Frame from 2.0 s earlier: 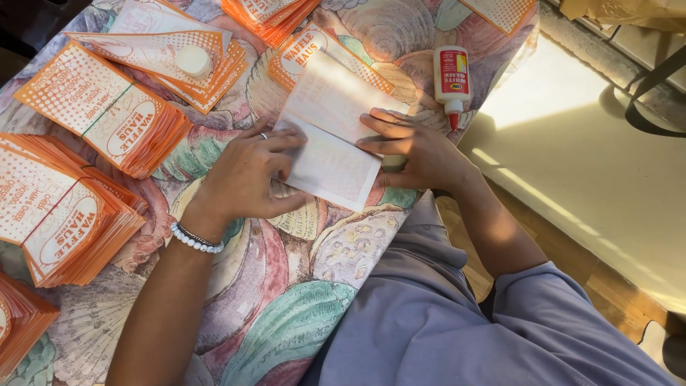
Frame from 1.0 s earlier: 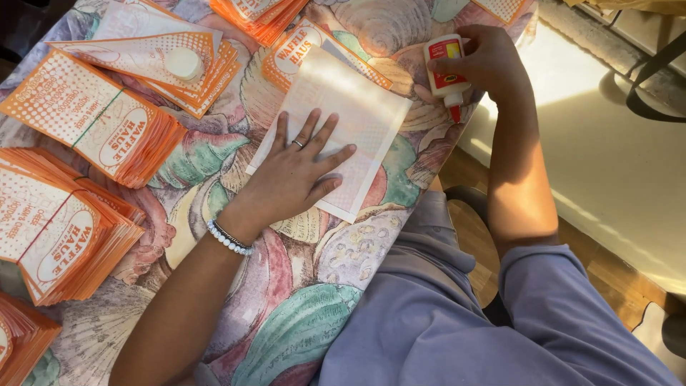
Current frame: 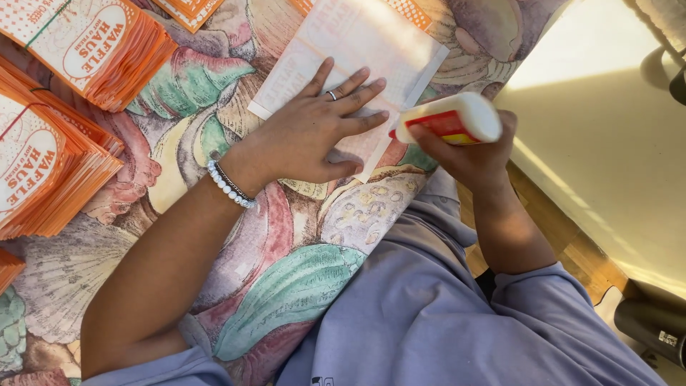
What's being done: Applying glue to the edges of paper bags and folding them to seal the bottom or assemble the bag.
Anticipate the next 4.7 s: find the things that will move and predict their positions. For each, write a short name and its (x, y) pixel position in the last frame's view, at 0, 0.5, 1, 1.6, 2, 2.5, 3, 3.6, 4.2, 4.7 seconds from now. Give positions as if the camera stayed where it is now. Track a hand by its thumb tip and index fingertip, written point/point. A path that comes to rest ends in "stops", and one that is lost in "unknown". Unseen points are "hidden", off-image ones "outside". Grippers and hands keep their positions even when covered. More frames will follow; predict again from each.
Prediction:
white glue bottle with red nozzle: (450, 121) (436, 134) (446, 136) (431, 142) (444, 126) (453, 119) (473, 94) (438, 138) (470, 95) (553, 91)
orange and white waffle paper bag: (349, 80) (348, 82) (349, 83) (349, 82) (349, 82) (348, 82) (350, 84) (349, 83) (350, 82) (340, 91)
left hand: (358, 167)/(386, 114) (358, 172)/(388, 115) (358, 170)/(389, 115) (357, 171)/(389, 114) (358, 172)/(388, 114) (359, 171)/(388, 113) (358, 170)/(390, 113) (358, 171)/(388, 114) (358, 170)/(388, 113) (373, 134)/(384, 90)
right hand: (409, 133)/(439, 121) (406, 146)/(453, 128) (416, 144)/(460, 130) (409, 138)/(425, 135) (423, 120)/(440, 111) (436, 109)/(451, 107) (457, 87)/(482, 90) (424, 127)/(435, 128) (459, 82)/(471, 86) (552, 74)/(539, 88)

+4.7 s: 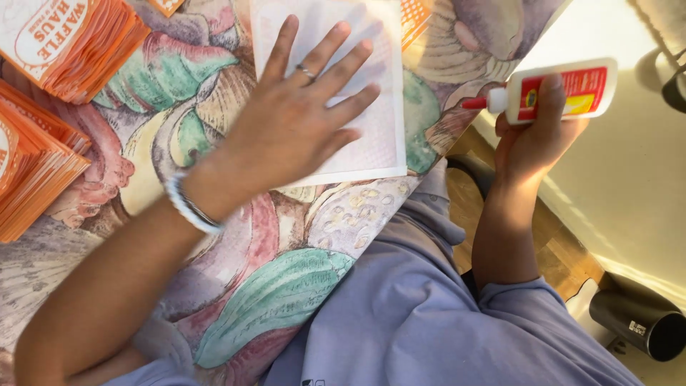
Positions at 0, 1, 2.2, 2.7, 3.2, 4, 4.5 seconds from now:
white glue bottle with red nozzle: (553, 93) (445, 160) (429, 173) (472, 139) (493, 125) (514, 107) (513, 97)
orange and white waffle paper bag: (329, 86) (332, 92) (326, 99) (328, 94) (327, 93) (328, 90) (342, 95)
left hand: (364, 134)/(377, 86) (347, 184)/(360, 133) stops
right hand: (553, 75)/(538, 89) (414, 150)/(438, 146) (408, 154)/(430, 156) (450, 117)/(472, 124) (470, 110)/(505, 124) (494, 93)/(513, 103) (499, 80)/(501, 94)

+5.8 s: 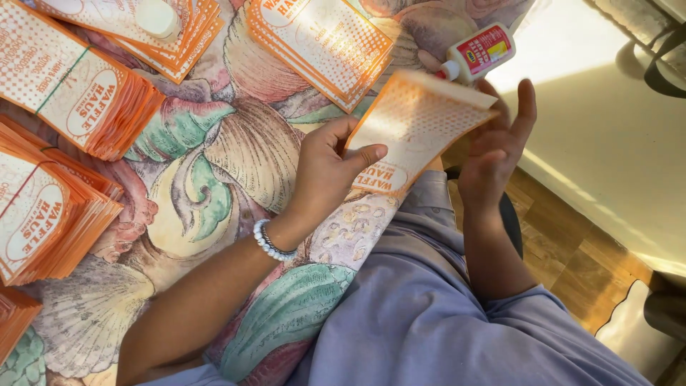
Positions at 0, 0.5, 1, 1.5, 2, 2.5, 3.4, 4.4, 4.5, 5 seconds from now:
orange and white waffle paper bag: (411, 129) (413, 149) (400, 159) (407, 163) (395, 183) (373, 178) (369, 154) (403, 144) (405, 129) (406, 126)
left hand: (386, 149)/(370, 144) (392, 143)/(387, 116) (372, 132)/(379, 119) (369, 134)/(375, 121) (362, 127)/(363, 122) (357, 124)/(357, 116) (368, 133)/(366, 128) (354, 111)/(357, 110) (341, 99)/(341, 103) (336, 103)/(335, 101)
right hand: (489, 162)/(528, 84) (404, 145)/(484, 59) (448, 127)/(572, 54) (465, 117)/(597, 50) (458, 112)/(531, 38) (406, 116)/(472, 41) (381, 123)/(433, 60) (432, 156)/(451, 46) (446, 136)/(481, 42) (461, 97)/(510, 52)

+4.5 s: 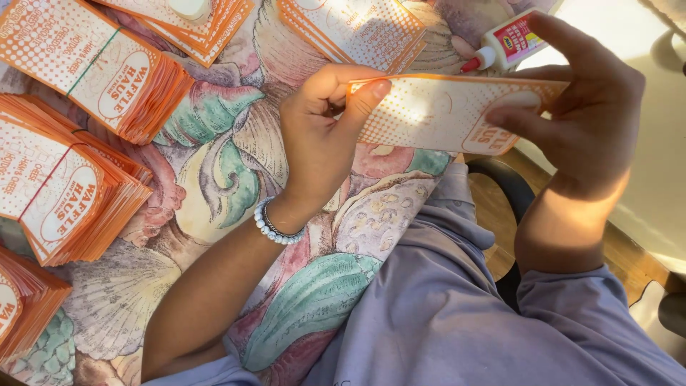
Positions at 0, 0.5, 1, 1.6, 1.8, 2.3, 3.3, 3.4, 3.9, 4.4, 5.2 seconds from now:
orange and white waffle paper bag: (445, 114) (446, 110) (447, 111) (413, 169) (410, 169) (399, 168) (401, 169) (403, 170) (417, 201) (442, 207) (436, 28)
left hand: (381, 81)/(380, 85) (375, 85)/(374, 84) (376, 85)/(372, 84) (364, 178)/(354, 142) (385, 217)/(379, 165) (381, 229)/(375, 171) (377, 231)/(376, 179) (378, 231)/(376, 180) (395, 249)/(391, 199) (408, 228)/(386, 153) (327, 37)/(346, 44)
right hand: (484, 123)/(529, 22) (502, 81)/(560, 32) (521, 77)/(575, 40) (452, 110)/(460, 104) (426, 113)/(427, 112) (425, 132)/(403, 130) (436, 121)/(409, 124) (443, 108)/(424, 110) (464, 177)/(507, 130) (469, 195)/(462, 138) (491, 44)/outside

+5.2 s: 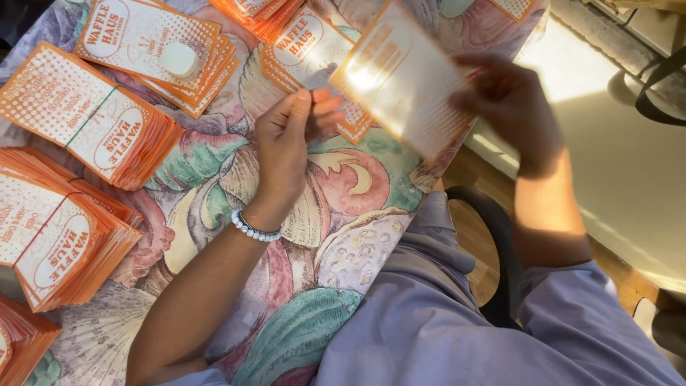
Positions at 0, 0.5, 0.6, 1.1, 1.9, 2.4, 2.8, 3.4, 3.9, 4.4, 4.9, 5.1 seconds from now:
white glue bottle with red nozzle: (477, 90) (477, 90) (477, 90) (477, 90) (477, 90) (477, 90) (477, 90) (477, 90) (477, 90) (477, 90) (479, 82) (488, 73)
orange and white waffle paper bag: (405, 84) (481, 6) outside (502, 1) (502, 1) (502, 1) (502, 1) (502, 1) (502, 1) (502, 1) (502, 1) hidden
orange and white waffle paper bag: (316, 59) (316, 59) (316, 59) (316, 59) (333, 68) (327, 67) (327, 124) (345, 154) (353, 143) (362, 170) (349, 185) (356, 173)
left hand: (307, 96)/(325, 100) (350, 141)/(334, 97) (349, 139)/(336, 98) (350, 141)/(345, 101) (350, 140)/(338, 97) (350, 139)/(333, 90) (325, 113)/(338, 81) (333, 108)/(334, 106) (314, 119)/(331, 119) (334, 195)/(326, 171) (355, 175)/(366, 134) (332, 147)/(366, 127)

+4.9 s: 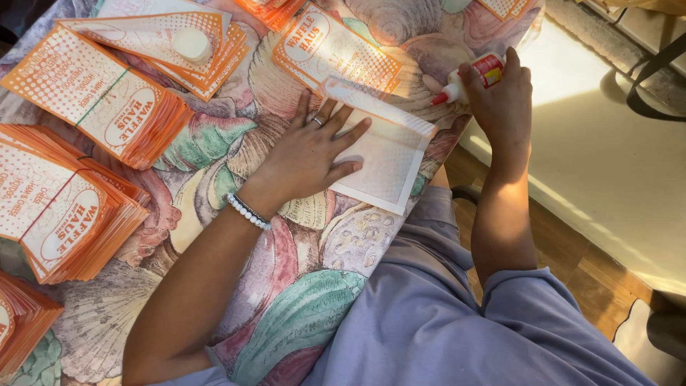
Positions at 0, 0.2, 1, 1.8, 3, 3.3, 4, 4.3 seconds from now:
white glue bottle with red nozzle: (477, 76) (486, 66) (637, 136) (438, 181) (444, 179) (437, 182) (471, 146) (464, 151)
orange and white waffle paper bag: (362, 145) (363, 139) (371, 125) stops
left hand: (359, 161)/(370, 122) (337, 135)/(370, 116) (374, 168)/(402, 145) (381, 208)/(406, 159) stops
right hand: (462, 68)/(510, 46) (464, 74)/(493, 55) (661, 146)/(642, 114) (416, 179)/(430, 169) (426, 176)/(435, 169) (424, 177)/(436, 170) (459, 142)/(474, 138) (454, 146)/(462, 143)

